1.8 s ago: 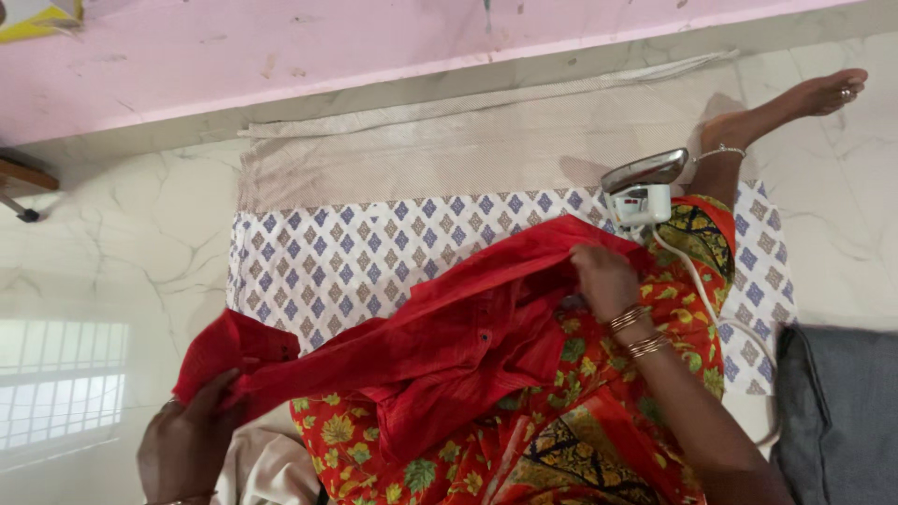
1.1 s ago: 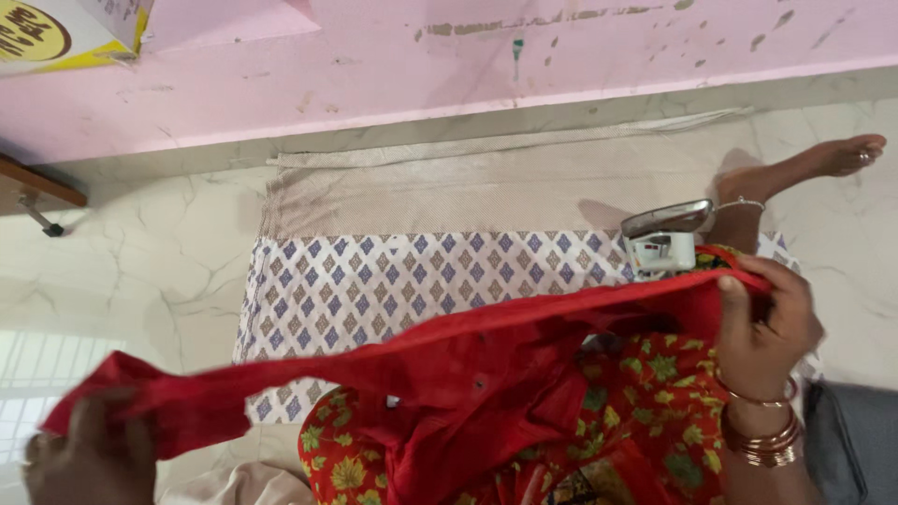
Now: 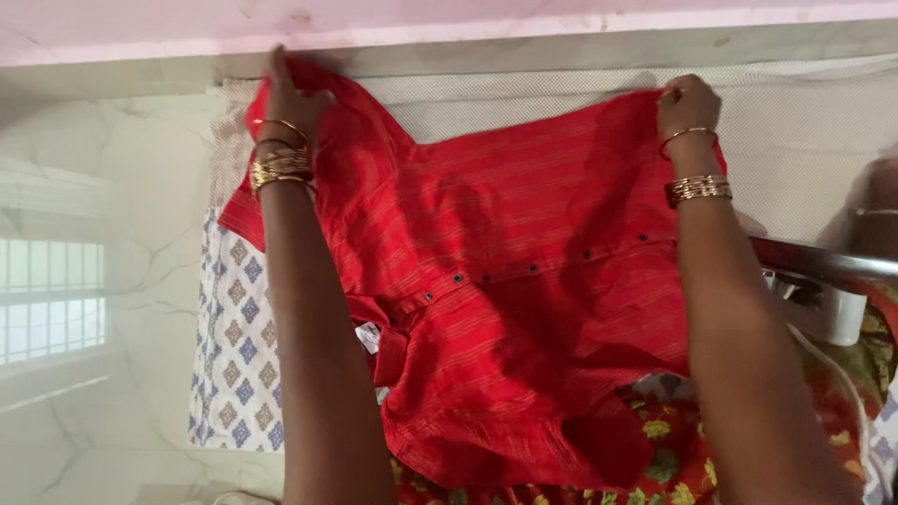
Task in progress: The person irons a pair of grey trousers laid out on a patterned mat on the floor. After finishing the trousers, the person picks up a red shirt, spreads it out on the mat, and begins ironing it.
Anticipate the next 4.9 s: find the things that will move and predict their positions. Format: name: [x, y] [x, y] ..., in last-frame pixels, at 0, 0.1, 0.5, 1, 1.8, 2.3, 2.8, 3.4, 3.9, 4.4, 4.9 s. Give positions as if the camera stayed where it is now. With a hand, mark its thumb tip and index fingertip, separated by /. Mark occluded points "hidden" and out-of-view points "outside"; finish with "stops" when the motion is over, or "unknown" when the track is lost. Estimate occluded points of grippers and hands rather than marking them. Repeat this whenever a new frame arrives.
red striped shirt: [491, 274] [491, 271] [490, 266] [488, 269] [492, 273] [495, 270] [493, 288] [494, 309] [493, 298] [484, 292] [480, 285]
left hand: [320, 98]/[279, 54] [331, 112]/[294, 71] [339, 199]/[317, 198] [259, 181]/[248, 185] [330, 163]/[316, 131] [310, 262]/[281, 253] [301, 305]/[283, 307] [258, 329]/[239, 335] [369, 395]/[341, 416] [415, 438]/[406, 426] [455, 445]/[471, 404]
right hand: [671, 91]/[674, 87] [657, 98]/[675, 73] [599, 140]/[624, 109] [596, 144]/[622, 114] [594, 147]/[619, 117] [594, 155]/[620, 120] [594, 391]/[595, 359] [594, 404]/[599, 369] [691, 370]/[702, 358] [679, 361]/[685, 308] [702, 322]/[700, 305]

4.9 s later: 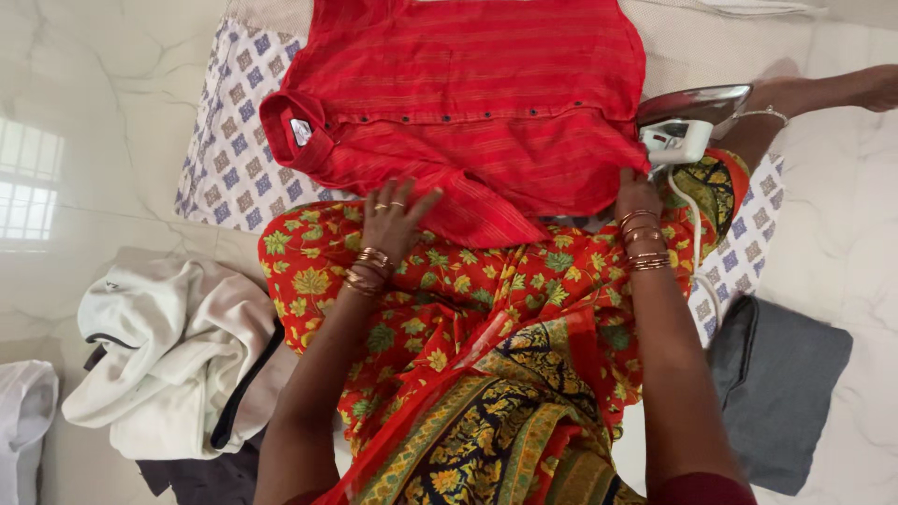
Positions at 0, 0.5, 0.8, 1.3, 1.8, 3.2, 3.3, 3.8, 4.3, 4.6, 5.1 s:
white and steel electric iron: [686, 123] [686, 123] [686, 123] [686, 123] [686, 123] [469, 169] [466, 171] [419, 161] [393, 152] [398, 154] [438, 165]
left hand: [413, 227]/[431, 189] [384, 190]/[377, 202] [414, 210]/[388, 223] [390, 176]/[379, 179] [308, 163]/[254, 161] [293, 161]/[255, 134] [292, 161]/[254, 133] [289, 155]/[256, 134] [295, 155]/[282, 153] [290, 155]/[284, 155] [350, 115]/[321, 95]
right hand: [625, 183]/[627, 170] [636, 190]/[634, 191] [625, 213]/[628, 213] [575, 173]/[587, 148] [667, 155]/[707, 153] [458, 178]/[465, 156] [449, 178]/[458, 156] [384, 172]/[394, 153] [349, 152]/[365, 134] [356, 152]/[375, 138] [406, 162]/[418, 146]

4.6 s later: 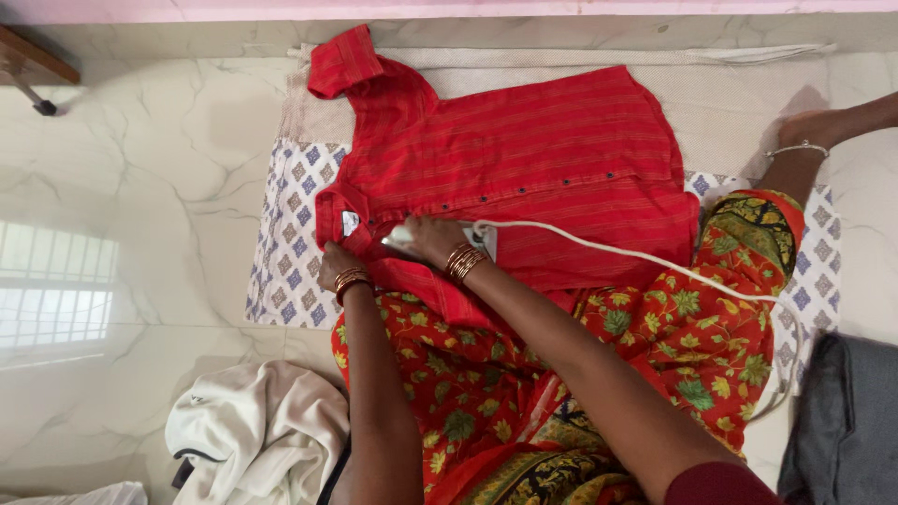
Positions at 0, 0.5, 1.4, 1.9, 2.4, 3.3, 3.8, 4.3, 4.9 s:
white and steel electric iron: [441, 240] [479, 245] [529, 242] [559, 241] [584, 243] [634, 244] [662, 233] [678, 232] [690, 222]
left hand: [342, 251]/[337, 252] [394, 211]/[368, 197] [437, 233]/[409, 215] [439, 237]/[410, 218] stops
right hand: [402, 244]/[419, 228] [449, 247]/[459, 230] [502, 234]/[518, 220] [533, 225]/[554, 213] [562, 225]/[584, 216] [620, 219]/[647, 216] [650, 202]/[677, 206] [674, 202]/[703, 209] [689, 188]/[720, 196]

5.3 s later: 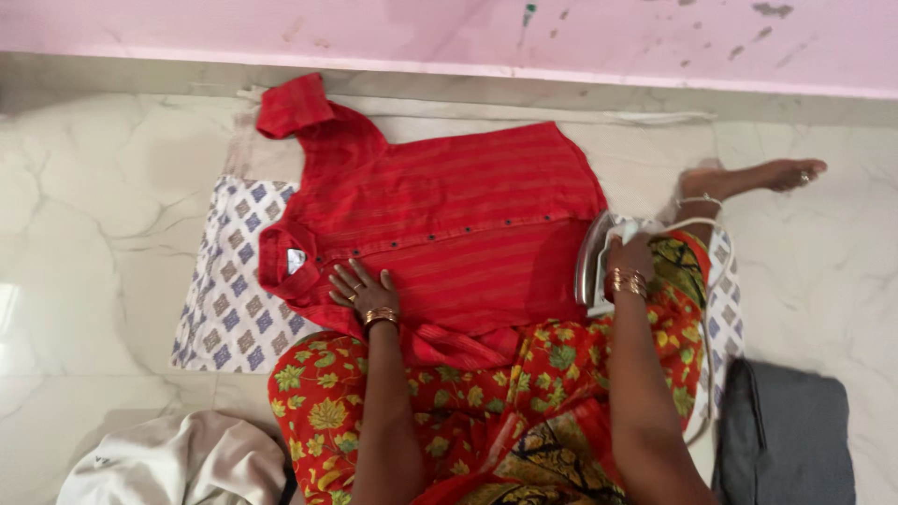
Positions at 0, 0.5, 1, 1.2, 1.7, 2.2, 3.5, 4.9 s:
white and steel electric iron: [612, 260] [494, 226] [423, 209] [406, 213] [402, 183] [428, 200] [465, 191] [538, 161]
right hand: [611, 236]/[640, 237] [480, 215]/[496, 201] [404, 212]/[408, 194] [386, 217]/[391, 199] [376, 171]/[389, 157] [407, 197]/[415, 180] [442, 176]/[460, 164] [521, 145]/[538, 133]

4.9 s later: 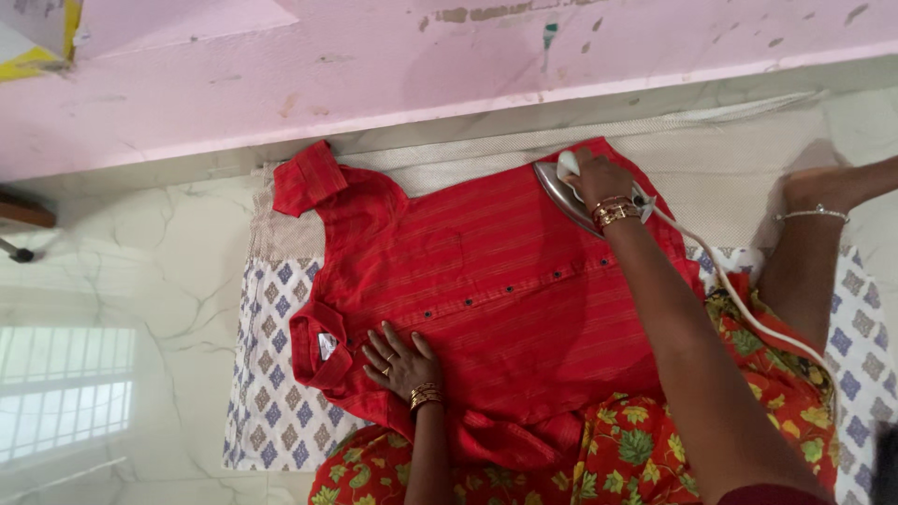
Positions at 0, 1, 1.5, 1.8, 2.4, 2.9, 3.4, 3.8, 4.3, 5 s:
white and steel electric iron: [588, 194] [622, 189] [638, 193] [643, 183] [649, 206] [501, 260] [519, 260] [595, 239] [627, 228] [617, 195]
right hand: [564, 178]/[583, 161] [604, 166]/[630, 152] [623, 168]/[648, 159] [627, 159]/[655, 148] [630, 184]/[653, 171] [479, 260]/[483, 246] [509, 256]/[497, 247] [597, 235]/[578, 222] [611, 242]/[609, 215] [578, 188]/[608, 167]

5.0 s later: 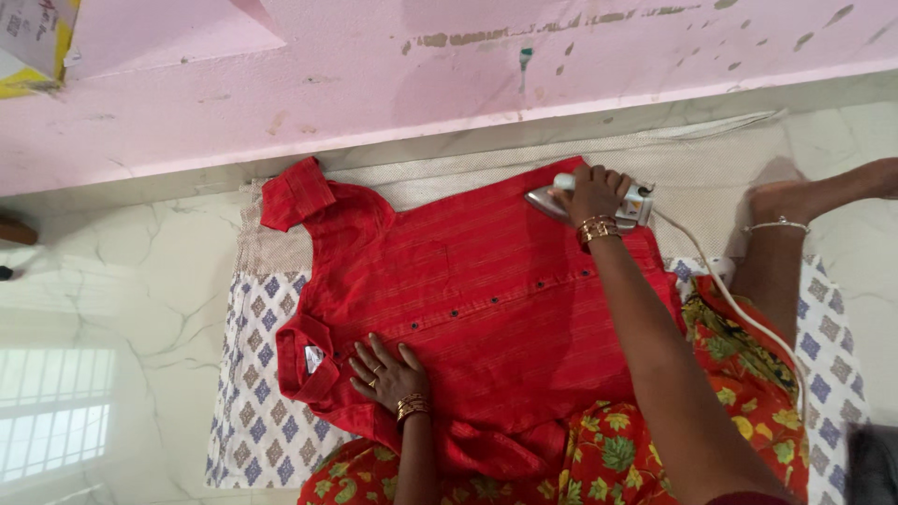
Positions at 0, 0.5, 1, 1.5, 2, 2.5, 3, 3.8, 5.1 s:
white and steel electric iron: [589, 201] [606, 191] [626, 185] [657, 204] [536, 230] [528, 215] [560, 212] [595, 196] [635, 192]
right hand: [552, 194]/[580, 174] [569, 170]/[602, 160] [595, 160]/[629, 153] [629, 180]/[663, 171] [504, 236]/[522, 212] [491, 206]/[514, 191] [524, 201]/[551, 185] [559, 173]/[590, 164] [606, 165]/[639, 158]

